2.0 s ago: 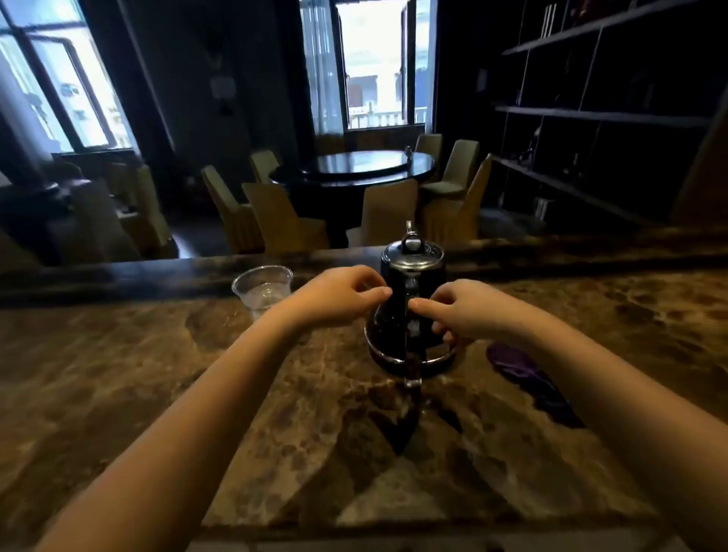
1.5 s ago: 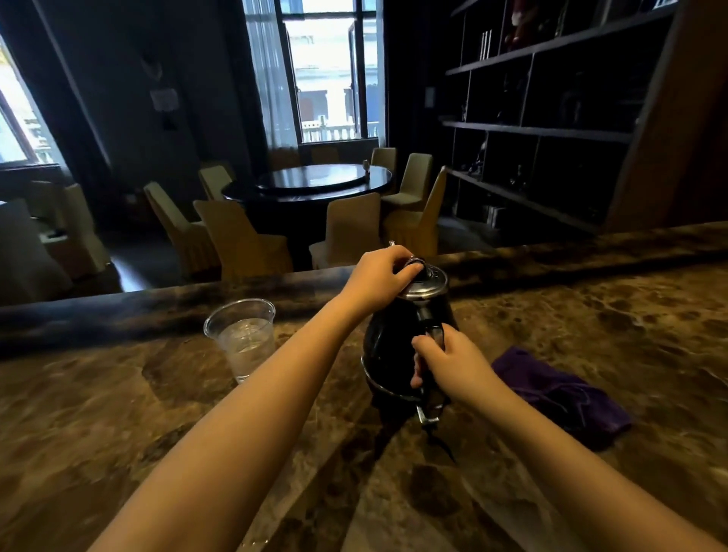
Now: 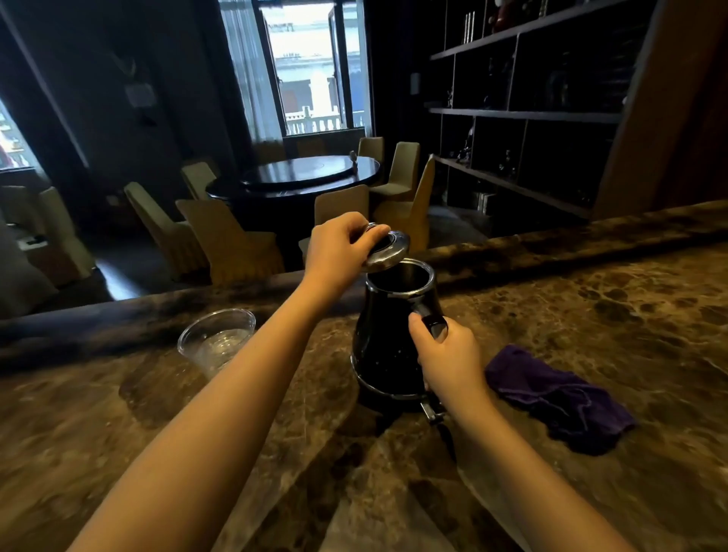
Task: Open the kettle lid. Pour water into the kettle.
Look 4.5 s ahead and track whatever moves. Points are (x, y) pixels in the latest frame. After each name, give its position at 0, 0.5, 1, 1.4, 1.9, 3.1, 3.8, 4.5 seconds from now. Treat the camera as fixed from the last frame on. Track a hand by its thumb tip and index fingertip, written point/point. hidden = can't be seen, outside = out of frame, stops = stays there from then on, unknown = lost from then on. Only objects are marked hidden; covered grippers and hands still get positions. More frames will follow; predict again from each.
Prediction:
black gooseneck kettle: (397, 333) (391, 336) (387, 338) (387, 341) (383, 340) (380, 332) stops
round silver kettle lid: (383, 249) (321, 385) (299, 464) (291, 465) stops
clear plastic cup: (221, 343) (221, 343) (221, 343) (221, 343) (227, 356) (321, 259) (328, 256) (328, 250)
left hand: (385, 226)/(375, 240) (317, 368)/(318, 359) (301, 447)/(296, 426) (250, 410)/(239, 395) (263, 371)/(204, 344) (342, 281)/(310, 234) (338, 288)/(317, 227) (334, 284)/(319, 217)
right hand: (412, 315)/(417, 346) (402, 311)/(409, 343) (396, 317)/(399, 345) (396, 320)/(399, 348) stops

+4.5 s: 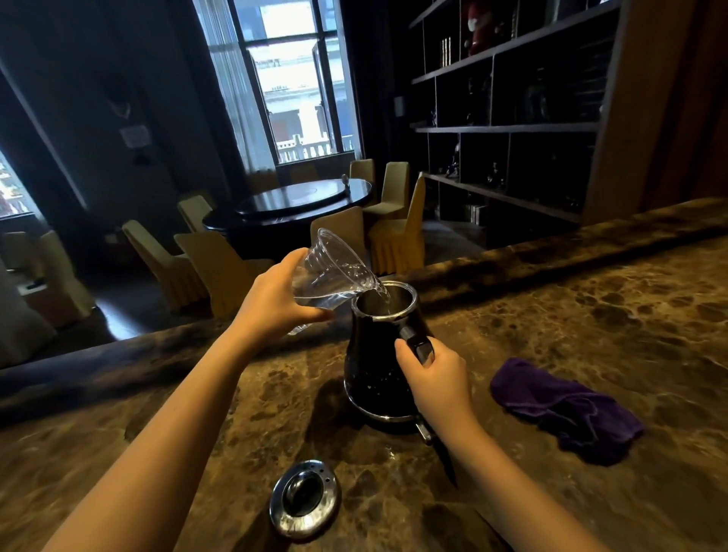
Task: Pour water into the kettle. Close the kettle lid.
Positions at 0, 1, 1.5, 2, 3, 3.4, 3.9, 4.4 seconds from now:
round silver kettle lid: (304, 499) (304, 499) (304, 499) (304, 499) (304, 499) (304, 499) (304, 499) (313, 464)
clear plastic cup: (326, 279) (325, 270) (326, 262) (336, 251) (304, 333) (266, 384) (256, 386) (256, 386)
left hand: (335, 311)/(316, 247) (329, 305)/(318, 228) (325, 300)/(321, 217) (325, 289)/(339, 216) (323, 359)/(289, 314) (298, 404)/(249, 370) (279, 457)/(272, 441) (303, 451)/(306, 433)

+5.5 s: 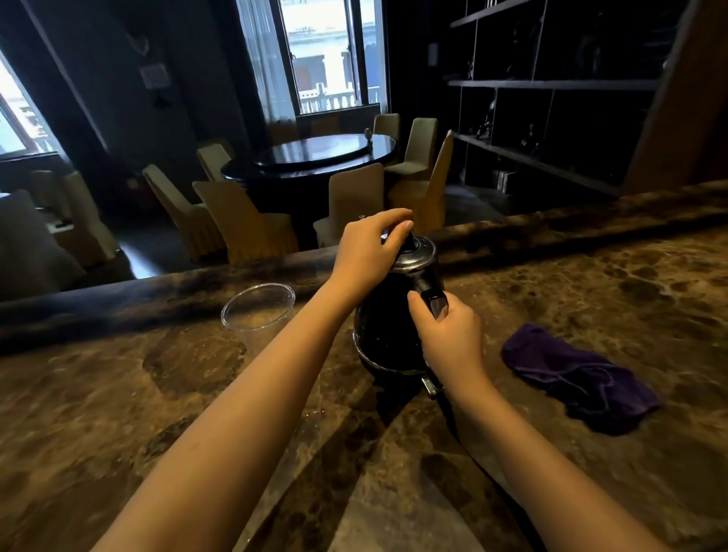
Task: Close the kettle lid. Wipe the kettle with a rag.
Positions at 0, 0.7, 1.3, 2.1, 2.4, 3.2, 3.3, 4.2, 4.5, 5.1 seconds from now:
black gooseneck kettle: (398, 313) (408, 309) (422, 313) (418, 313) (411, 315) (401, 313) (400, 313) (400, 314) (404, 315) (417, 304)
purple rag: (579, 377) (579, 377) (553, 361) (552, 367) (550, 357) (465, 338) (466, 340) (506, 371) (489, 365) (512, 392)
left hand: (411, 223)/(409, 210) (418, 231)/(421, 221) (396, 267)/(384, 253) (379, 297)/(385, 311) (360, 286)/(363, 314) (352, 283)/(357, 323) (353, 281)/(357, 322) (342, 280)/(350, 322) (341, 275)/(343, 316) (371, 232)/(366, 263)
right hand: (413, 292)/(420, 320) (395, 292)/(401, 306) (554, 370)/(556, 346) (564, 348)/(560, 339) (581, 294)/(570, 285) (397, 350)/(384, 307) (390, 355)/(374, 314) (452, 386)/(423, 366) (417, 365)/(398, 341) (521, 356)/(513, 336)

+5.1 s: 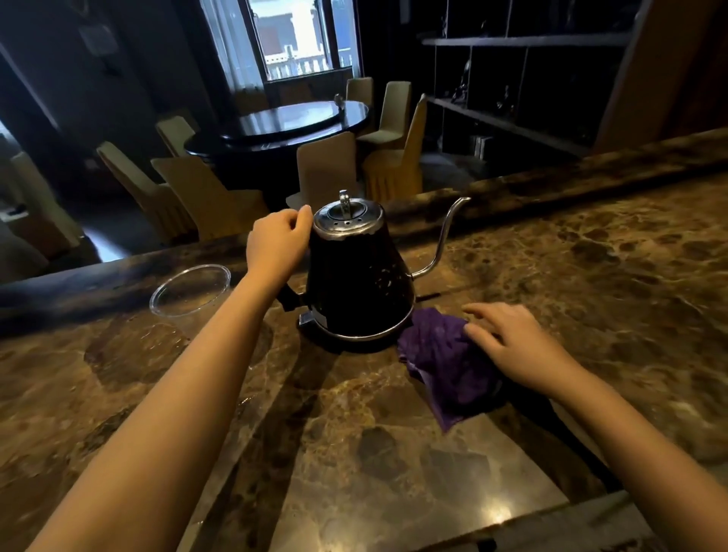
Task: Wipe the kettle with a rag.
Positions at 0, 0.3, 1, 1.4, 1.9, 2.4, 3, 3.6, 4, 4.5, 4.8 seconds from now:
purple rag: (453, 362) (432, 361) (372, 271) (399, 320) (416, 359) (490, 335) (419, 354) (330, 386) (463, 374) (455, 383) (450, 379)
left hand: (306, 205)/(303, 238) (300, 205)/(295, 241) (314, 213)/(311, 250) (315, 207)/(312, 242) (317, 201)/(312, 237) (336, 194)/(340, 201) (362, 216)/(360, 211) (369, 238)/(360, 225) (357, 241)/(363, 207) (344, 244)/(361, 204) (355, 238)/(352, 204)
right hand: (462, 326)/(457, 305) (415, 374)/(430, 323) (364, 253)/(400, 221) (412, 298)/(436, 268) (430, 338)/(428, 316) (489, 292)/(491, 266) (398, 322)/(403, 303) (311, 364)/(314, 328) (451, 337)/(466, 293) (443, 348)/(454, 310) (442, 352)/(448, 319)

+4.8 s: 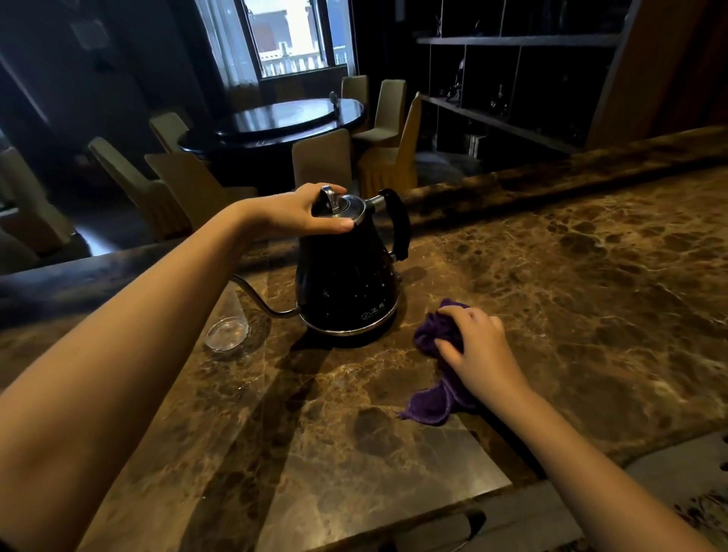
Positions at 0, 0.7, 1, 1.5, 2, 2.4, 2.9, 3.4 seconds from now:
purple rag: (442, 362) (380, 298) (394, 313) (375, 312) (373, 345) (348, 293) (386, 344) (491, 342)
left hand: (351, 225)/(349, 194) (346, 235)/(356, 197) (347, 234)/(357, 198) (351, 231)/(359, 197) (353, 227)/(354, 196) (358, 214)/(361, 205) (357, 216)/(359, 209) (367, 218)/(376, 193)
right hand: (435, 337)/(440, 305) (371, 245)/(392, 221) (398, 282)/(406, 260) (365, 269)/(380, 241) (375, 320)/(402, 291) (327, 319)/(314, 300) (369, 375)/(358, 351) (488, 307)/(480, 276)

